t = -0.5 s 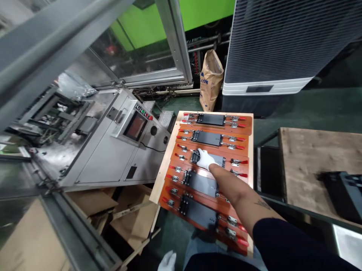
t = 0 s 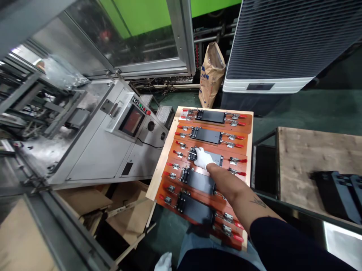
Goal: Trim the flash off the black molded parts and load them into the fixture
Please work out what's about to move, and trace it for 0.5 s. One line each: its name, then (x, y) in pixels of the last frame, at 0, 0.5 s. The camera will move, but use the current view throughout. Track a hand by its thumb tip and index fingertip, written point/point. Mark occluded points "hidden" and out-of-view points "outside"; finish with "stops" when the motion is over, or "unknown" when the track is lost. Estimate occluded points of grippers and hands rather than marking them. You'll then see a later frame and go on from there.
right hand: (191, 161)/(193, 156) (223, 155)/(221, 152)

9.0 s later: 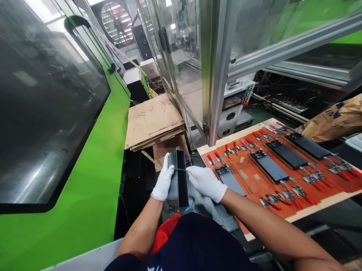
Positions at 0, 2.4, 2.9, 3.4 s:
black molded plastic part: (179, 178) hidden hidden (166, 162)
right hand: (188, 175)/(185, 175) (187, 169)/(186, 176) (188, 165)/(188, 171) (186, 175)/(191, 180)

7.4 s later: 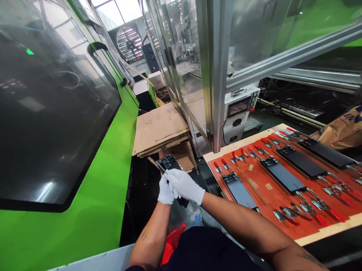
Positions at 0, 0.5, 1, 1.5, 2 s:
black molded plastic part: (172, 172) (176, 181) stops
thin metal trimming knife: (162, 169) (167, 164) (171, 159) (174, 154) (179, 154)
left hand: (169, 170)/(170, 172) (170, 171)/(174, 169) (170, 170)/(174, 167) (169, 166)/(173, 163) (170, 166)/(174, 164)
right hand: (170, 171)/(169, 179) (181, 168)/(182, 169) (181, 167)/(181, 164) (180, 163)/(180, 163) (182, 164)/(183, 165)

